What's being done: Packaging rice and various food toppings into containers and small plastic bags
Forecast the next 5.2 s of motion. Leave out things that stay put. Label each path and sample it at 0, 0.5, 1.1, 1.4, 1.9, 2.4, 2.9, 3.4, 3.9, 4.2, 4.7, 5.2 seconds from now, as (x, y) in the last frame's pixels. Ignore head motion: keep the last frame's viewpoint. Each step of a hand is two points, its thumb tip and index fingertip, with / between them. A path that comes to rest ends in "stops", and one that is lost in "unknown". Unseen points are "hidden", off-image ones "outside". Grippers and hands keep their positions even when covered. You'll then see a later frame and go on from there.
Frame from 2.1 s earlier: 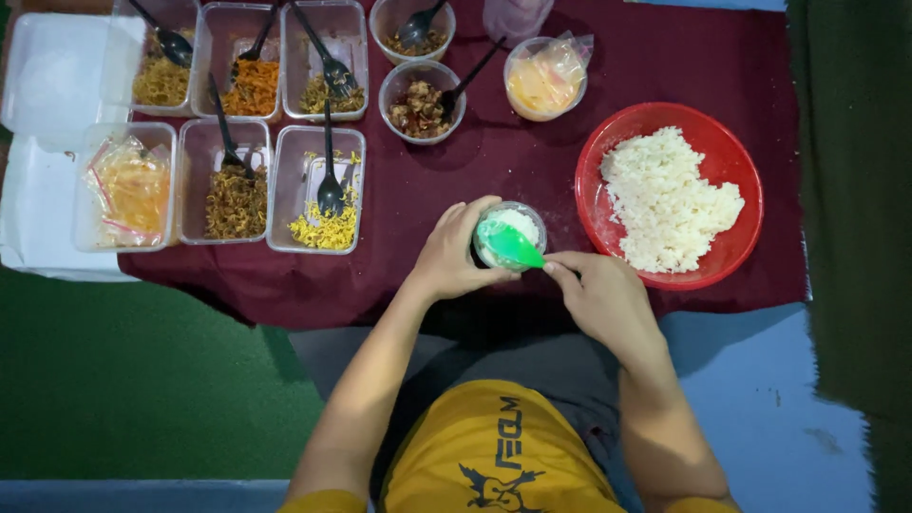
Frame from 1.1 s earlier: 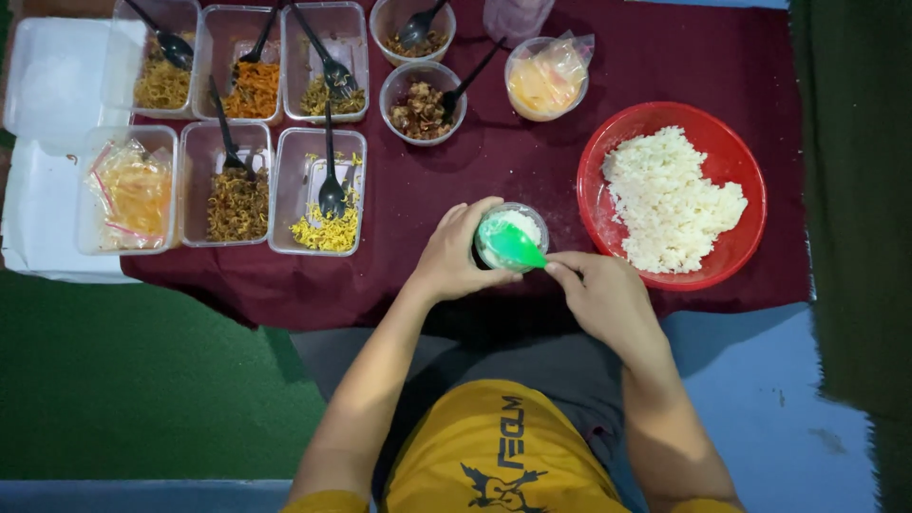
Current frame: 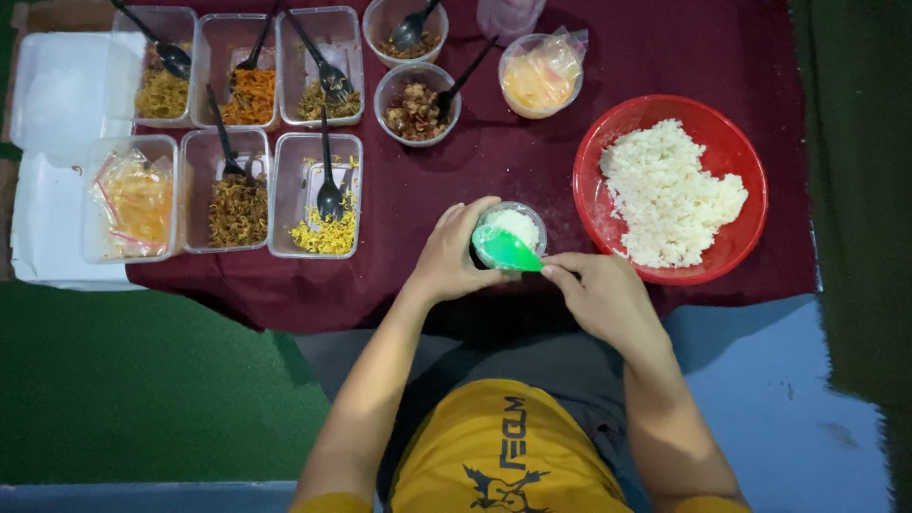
green plastic rice spoon: (530, 262) (532, 254) (530, 262) (529, 266) (539, 254) (560, 251) (640, 239) (637, 247) (636, 247) (653, 237) (672, 224) (672, 224)
small clear cup of rice: (509, 238) (510, 237) (510, 238) (511, 238) (514, 238) (514, 234) (514, 234) (515, 232) (528, 226) (558, 215) (581, 211) (581, 211)
red bowl of rice: (670, 190) (670, 190) (670, 190) (670, 190) (670, 190) (670, 190) (670, 190) (670, 190) (669, 189) (680, 178) (704, 165) (704, 165)
left hand: (512, 282)/(499, 199) (518, 281)/(499, 199) (515, 282)/(501, 198) (515, 279)/(493, 204) (515, 283)/(498, 202) (515, 276)/(496, 196) (524, 281)/(498, 196) (526, 281)/(500, 197) (541, 263)/(523, 188) (570, 254)/(551, 179) (578, 195)/(564, 153) (515, 82)/(519, 81)
right hand: (547, 263)/(538, 261) (549, 260)/(540, 253) (550, 265)/(542, 263) (550, 266)/(540, 264) (555, 259)/(549, 258) (579, 259)/(573, 251) (652, 256)/(654, 244) (649, 268)/(664, 252) (709, 248)/(714, 245) (731, 241)/(732, 230) (795, 234)/(838, 222) (585, 267)/(589, 246)

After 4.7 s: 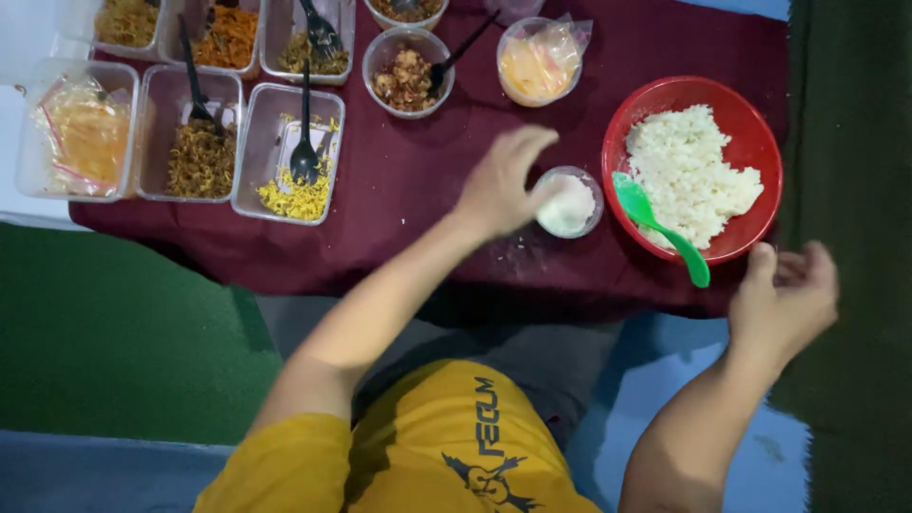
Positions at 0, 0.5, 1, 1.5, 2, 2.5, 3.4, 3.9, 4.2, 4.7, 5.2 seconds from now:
small clear plastic bag: hidden hidden (545, 42) (505, 234) (435, 288) (444, 313) (417, 299) (326, 287) (321, 293) (355, 267) (409, 272)
clear rectangular tub of yellow shreds: (289, 154) (289, 154) (289, 154) (289, 154) (289, 154) (289, 154) (289, 154) (280, 152) (298, 158) (450, 201) (452, 204)
black plastic spork: (305, 133) (305, 133) (305, 133) (305, 133) (305, 133) (305, 133) (305, 133) (305, 133) (301, 134) (469, 190) (472, 187)
left hand: (564, 182)/(555, 137) (514, 60)/(519, 60) (534, 38)/(555, 17) (479, 248)/(483, 239) (439, 310)/(437, 310) (427, 300)/(424, 309) (408, 315)/(411, 311) (330, 298)/(325, 298) (321, 307)/(317, 302) (353, 277)/(346, 275) (407, 286)/(404, 285)
right hand: (768, 246)/(810, 240) (561, 256)/(569, 235) (553, 257)/(556, 237) (488, 258)/(487, 240) (440, 303)/(442, 293) (453, 304)/(448, 301) (433, 288)/(415, 284) (302, 170)/(322, 172) (325, 198)/(329, 205) (446, 244)/(444, 258) (432, 290)/(430, 287)

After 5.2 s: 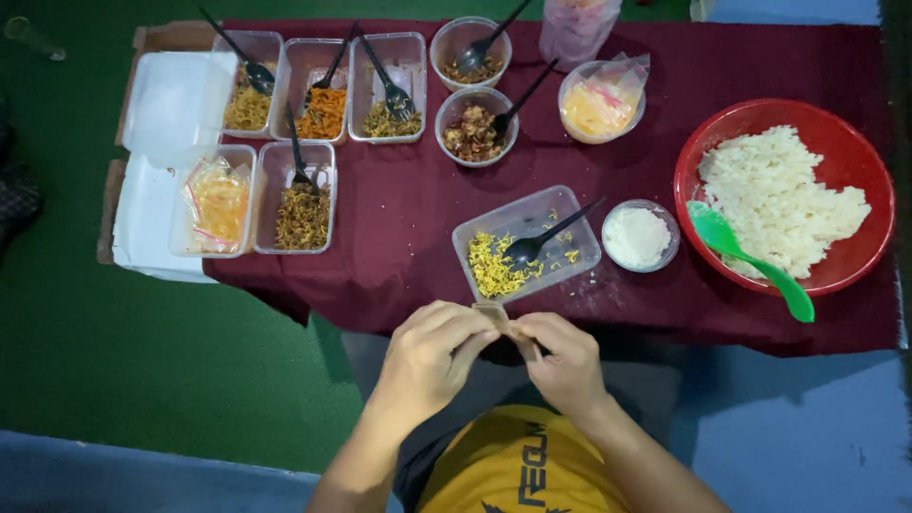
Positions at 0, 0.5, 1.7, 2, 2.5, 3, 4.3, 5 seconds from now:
small clear plastic bag: (493, 316) (516, 304) (471, 234) (480, 230) (484, 224) (483, 217) (480, 219) (511, 264)
black plastic spork: (549, 234) (549, 234) (540, 247) (527, 241) (521, 265) (565, 253) (562, 260) (582, 236)
left hand: (495, 332)/(492, 331) (520, 332)/(521, 335) (460, 253)/(464, 247) (466, 247)/(468, 239) (470, 244)/(473, 239) (472, 239)/(474, 233) (471, 234)/(473, 229) (510, 259)/(509, 253)
right hand: (513, 333)/(511, 330) (521, 323)/(520, 307) (570, 240)/(566, 228) (545, 242)/(543, 237) (546, 269)/(538, 263) (604, 251)/(592, 249) (606, 253)/(595, 250) (622, 225)/(614, 222)

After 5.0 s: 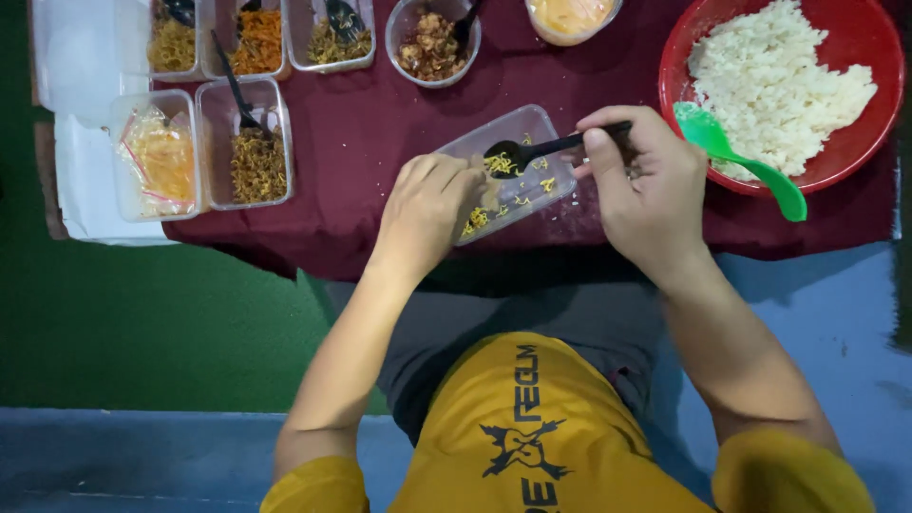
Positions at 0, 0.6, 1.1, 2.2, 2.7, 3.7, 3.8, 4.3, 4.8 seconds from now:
small clear plastic bag: (482, 190) (481, 194) (448, 161) (448, 158) (467, 166) (488, 199) (494, 200) (495, 200) (493, 208)
black plastic spork: (550, 147) (493, 165) (570, 147) (529, 189) (580, 147) (496, 175) (502, 174) (506, 175) (516, 178)
left hand: (479, 184)/(479, 178) (489, 192)/(484, 181) (441, 162)/(451, 181) (433, 179)/(433, 176) (456, 183)/(457, 178) (491, 187)/(486, 174) (494, 194)/(489, 176) stops
right hand: (594, 128)/(585, 127) (509, 157)/(500, 150) (618, 126)/(611, 130) (569, 168)/(558, 169) (642, 120)/(630, 127) (509, 165)/(499, 162) (513, 159)/(504, 158) (518, 159)/(512, 156) (530, 153)/(520, 153)

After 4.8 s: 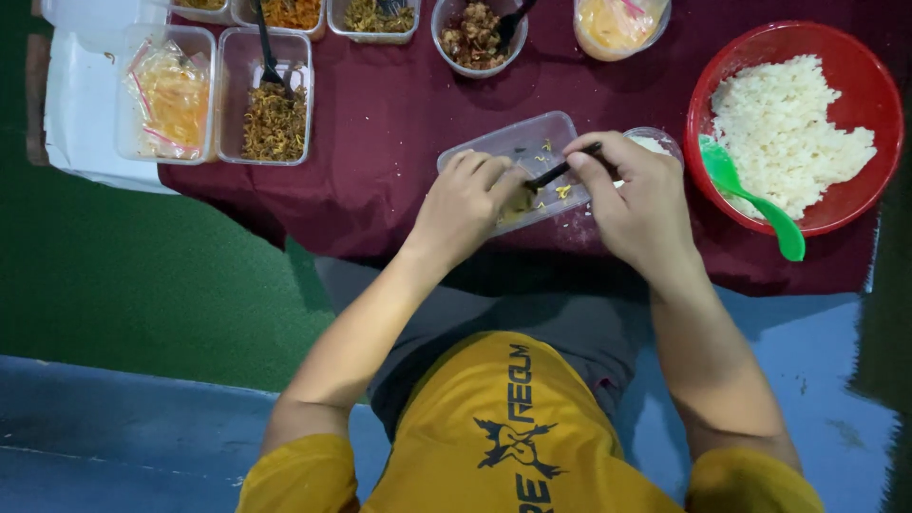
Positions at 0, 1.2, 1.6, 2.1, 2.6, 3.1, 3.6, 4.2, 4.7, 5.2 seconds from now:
small clear plastic bag: (516, 201) (506, 164) (472, 165) (464, 168) (465, 164) (471, 158) (503, 167) (499, 184) (503, 180) (505, 166)
black plastic spork: (554, 172) (586, 189) (584, 164) (574, 189) (551, 195) (551, 193) (610, 152) (550, 163) (555, 149) (592, 141)
left hand: (519, 182)/(521, 174) (510, 173)/(510, 174) (467, 179)/(471, 174) (460, 179)/(465, 173) (456, 171)/(463, 164) (463, 167)/(467, 162) (500, 175)/(497, 171) (508, 182)/(505, 177) (503, 180)/(504, 175) (497, 178)/(502, 169)
right hand: (573, 150)/(563, 149) (617, 177)/(607, 180) (609, 164)/(601, 162) (609, 172)/(599, 173) (588, 180)/(577, 182) (594, 184)/(579, 181) (674, 148)/(660, 144) (564, 157)/(554, 152) (575, 140)/(563, 136) (631, 123)/(618, 126)

